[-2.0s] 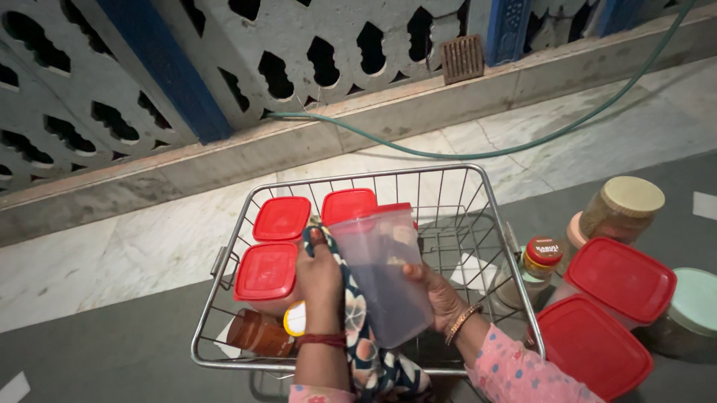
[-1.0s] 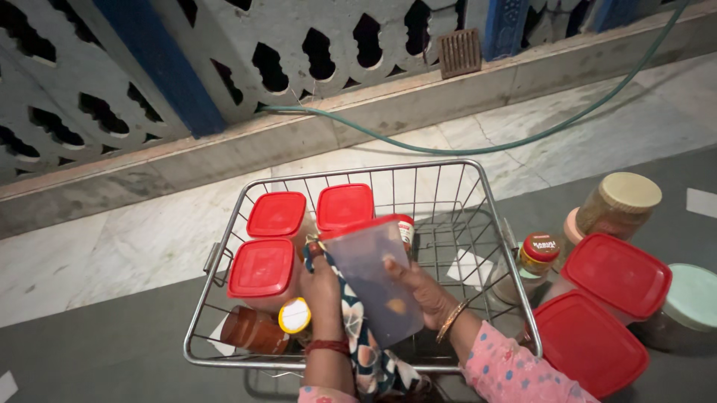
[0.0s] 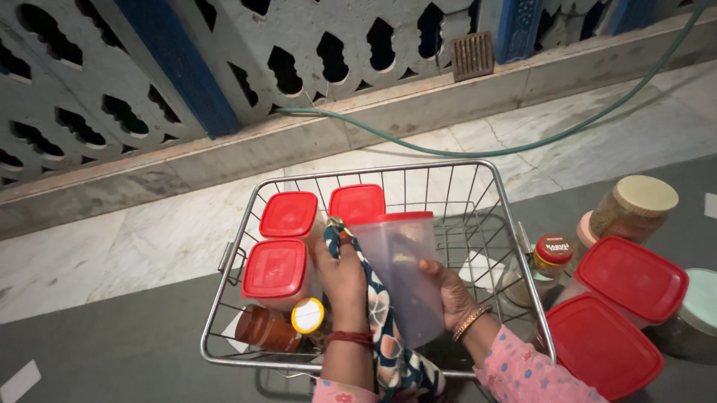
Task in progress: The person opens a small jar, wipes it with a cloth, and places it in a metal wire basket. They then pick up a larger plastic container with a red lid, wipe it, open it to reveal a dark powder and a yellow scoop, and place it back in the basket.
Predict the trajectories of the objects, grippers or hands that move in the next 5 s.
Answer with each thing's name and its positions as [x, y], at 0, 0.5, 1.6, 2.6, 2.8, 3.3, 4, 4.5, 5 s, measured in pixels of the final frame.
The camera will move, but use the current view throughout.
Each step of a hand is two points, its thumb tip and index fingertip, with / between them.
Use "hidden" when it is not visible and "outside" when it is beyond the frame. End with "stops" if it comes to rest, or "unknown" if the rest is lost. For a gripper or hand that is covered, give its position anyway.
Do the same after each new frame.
translucent plastic container of dark powder: [400, 280] [404, 275] [417, 269] [400, 276] [403, 277] [417, 273] [407, 272] [416, 268] [409, 269]
red plastic container lid: [389, 218] [392, 211] [406, 202] [393, 212] [394, 212] [403, 206] [393, 210] [404, 203] [398, 208]
dark floral cloth: [381, 319] [382, 317] [398, 324] [375, 322] [383, 322] [396, 328] [396, 322] [403, 323] [397, 327]
left hand: [342, 236]/[339, 233] [350, 230]/[342, 222] [388, 232]/[380, 224] [338, 221]/[333, 229] [342, 226]/[335, 231] [393, 227]/[382, 225] [347, 227]/[333, 225] [374, 220]/[365, 218] [352, 226]/[333, 218]
right hand: [425, 263]/[401, 244] [422, 257]/[397, 229] [431, 250]/[407, 227] [432, 259]/[401, 229] [433, 259]/[401, 231] [424, 251]/[399, 244] [430, 254]/[400, 228] [431, 250]/[410, 226] [432, 252]/[406, 229]

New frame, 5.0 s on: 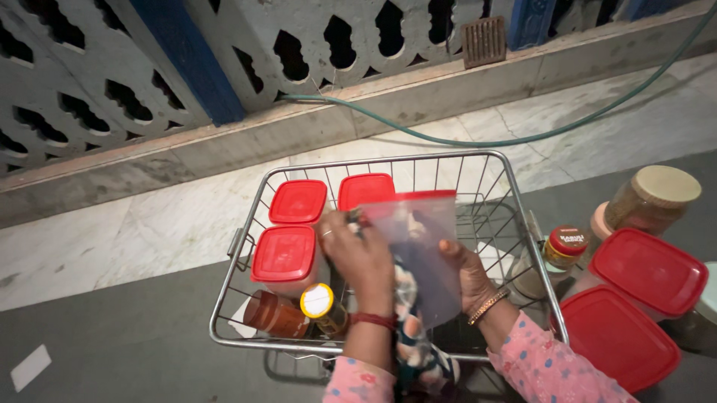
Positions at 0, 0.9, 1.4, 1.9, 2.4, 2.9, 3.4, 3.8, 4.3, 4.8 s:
translucent plastic container of dark powder: [419, 260] [409, 275] [421, 286] [412, 289] [439, 277] [421, 282] [422, 275] [420, 280] [407, 288] [412, 291]
red plastic container lid: [409, 197] [400, 207] [398, 212] [398, 229] [421, 212] [413, 217] [413, 217] [414, 219] [408, 227] [409, 228]
dark floral cloth: [408, 317] [380, 320] [373, 334] [383, 331] [421, 328] [397, 319] [399, 316] [379, 318] [366, 328] [371, 331]
left hand: [363, 215]/[343, 207] [352, 229]/[362, 223] [366, 246]/[365, 234] [340, 235]/[342, 247] [406, 234]/[400, 229] [359, 226]/[353, 233] [377, 220]/[362, 219] [395, 245]/[385, 215] [382, 258]/[376, 215] [381, 261]/[381, 221]
right hand: [443, 242]/[416, 219] [450, 255]/[414, 239] [462, 240]/[417, 239] [455, 236]/[404, 238] [453, 231]/[414, 227] [457, 240]/[418, 233] [435, 252]/[429, 222] [435, 251]/[428, 221] [426, 274]/[420, 226] [430, 277]/[424, 221]

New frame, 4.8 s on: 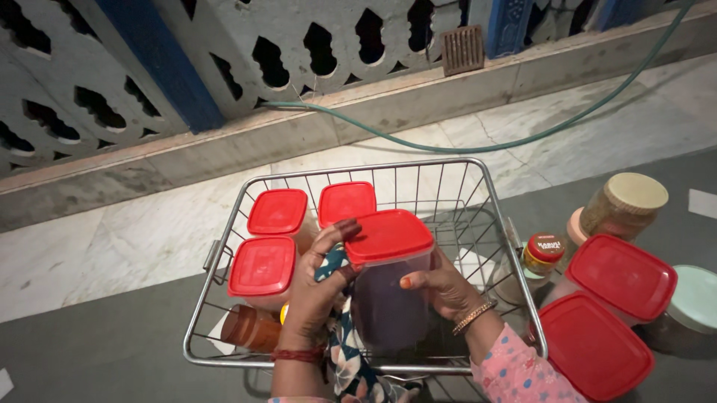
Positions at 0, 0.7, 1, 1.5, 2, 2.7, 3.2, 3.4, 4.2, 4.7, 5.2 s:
translucent plastic container of dark powder: [390, 300] [384, 328] [395, 332] [397, 333] [404, 333] [400, 334] [404, 336] stops
red plastic container lid: [387, 236] [377, 287] [387, 289] [387, 290] [388, 282] [391, 289] [401, 294] [392, 289] [393, 291] [394, 289] [401, 301]
dark floral cloth: [347, 344] [353, 344] [367, 348] [372, 353] [367, 381] [381, 367] [379, 360] [372, 354] [382, 368] [391, 360] [397, 356]
left hand: [357, 271]/[356, 230] [340, 274]/[334, 260] [365, 267]/[344, 249] [367, 276]/[364, 268] [392, 304]/[402, 290] [371, 282]/[366, 273] [395, 288]/[405, 277] [390, 309]/[405, 298] [402, 295]/[405, 277] [375, 268]/[367, 257] [410, 273]/[408, 258]
right hand: [407, 285]/[401, 228] [392, 274]/[386, 253] [392, 271]/[387, 256] [395, 259]/[388, 255] [402, 256]/[395, 254] [398, 255]/[388, 254] [406, 248]/[392, 250] [406, 252]/[393, 251] [411, 247]/[396, 253] [399, 256]/[393, 255] [413, 246]/[397, 253]

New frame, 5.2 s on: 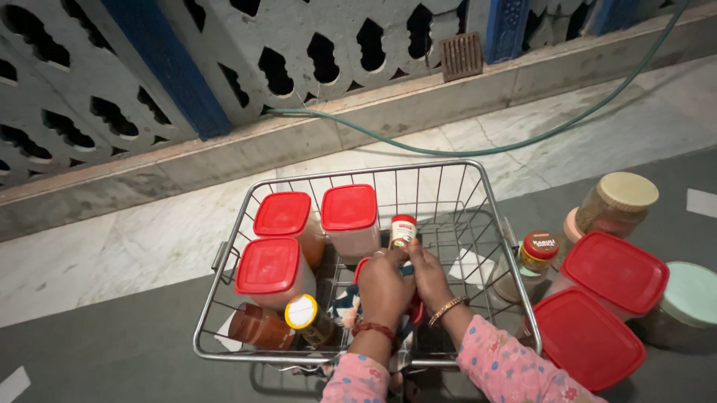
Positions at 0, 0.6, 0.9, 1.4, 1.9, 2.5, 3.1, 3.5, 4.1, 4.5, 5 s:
translucent plastic container of dark powder: [407, 334] [406, 329] [405, 331] [394, 334] [399, 338] [402, 344] [391, 349] [398, 350] [403, 322] [403, 316] [397, 317]
red plastic container lid: [403, 297] [390, 286] [385, 287] [385, 290] [393, 293] [401, 306] [399, 314] [396, 309] [397, 280] [403, 273] [404, 278]
dark floral cloth: [398, 347] [390, 338] [374, 329] [358, 338] [359, 339] [365, 341] [358, 345] [357, 345] [365, 338] [373, 340] [370, 344]
left hand: [411, 268]/[408, 254] [362, 258]/[350, 250] [330, 268]/[327, 267] [345, 275]/[349, 271] [358, 273]/[355, 262] [373, 268]/[379, 269] [365, 275]/[372, 285] [364, 270]/[372, 277] [365, 274]/[364, 259] [371, 271]/[368, 258] [376, 279]/[371, 252]
right hand: [414, 243]/[399, 250] [396, 257]/[398, 259] [394, 255]/[402, 259] [401, 254]/[405, 256] [402, 255]/[405, 255] [385, 265]/[387, 261] [376, 281]/[378, 273] [384, 269]/[381, 264] [417, 247]/[419, 240] [431, 248]/[431, 246] [423, 248]/[429, 250]

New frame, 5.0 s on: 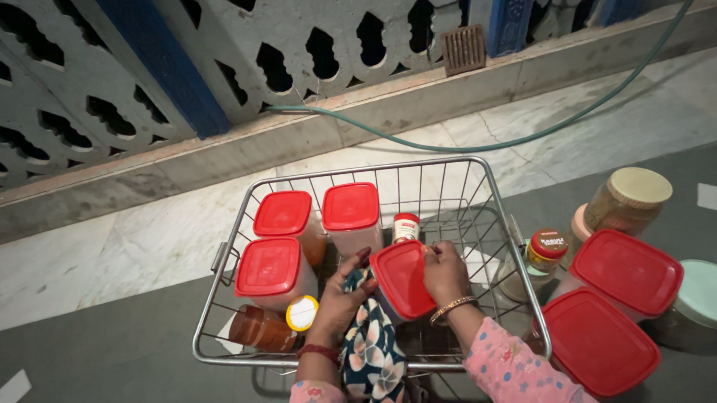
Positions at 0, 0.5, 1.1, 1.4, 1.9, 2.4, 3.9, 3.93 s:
translucent plastic container of dark powder: [398, 319] [403, 312] [402, 316] [403, 319] [406, 319] [404, 303] [399, 291] [399, 291]
red plastic container lid: [404, 279] [401, 268] [418, 259] [422, 258] [427, 258] [423, 248] [451, 230] [450, 230]
dark floral cloth: [371, 347] [377, 351] [384, 354] [386, 356] [387, 358] [383, 350] stops
left hand: [376, 281]/[370, 253] [396, 295]/[380, 256] [392, 288]/[383, 256] [395, 292]/[381, 259] [400, 292]/[386, 259] [398, 294]/[386, 263] [366, 277]/[364, 263] [365, 278]/[362, 264]
right hand: [424, 247]/[430, 250] [393, 255]/[418, 238] [381, 271]/[397, 257] [383, 273]/[396, 267] [386, 271]/[407, 274] [403, 253]/[417, 263] [485, 225]/[482, 231] [483, 225]/[479, 230]

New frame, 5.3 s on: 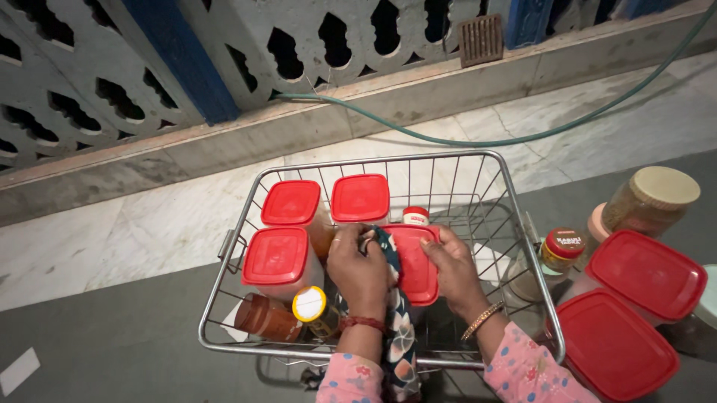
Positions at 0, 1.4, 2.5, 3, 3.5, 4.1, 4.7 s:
red plastic container lid: [409, 264] [419, 264] [420, 256] [435, 237] [432, 239] [426, 236] [406, 259]
dark floral cloth: [397, 325] [415, 339] [416, 341] [424, 347] [424, 346] [428, 351] [420, 346]
left hand: [370, 240]/[371, 229] [403, 248]/[394, 230] [390, 249]/[387, 231] [423, 266]/[416, 257] [437, 284]/[437, 270] [449, 279]/[449, 263] [420, 249]/[420, 232]
right hand: [427, 241]/[418, 235] [427, 235]/[411, 239] [437, 229]/[428, 226] [472, 217]/[459, 214] [473, 220]/[460, 216] [466, 217]/[451, 213] [449, 224]/[413, 234]

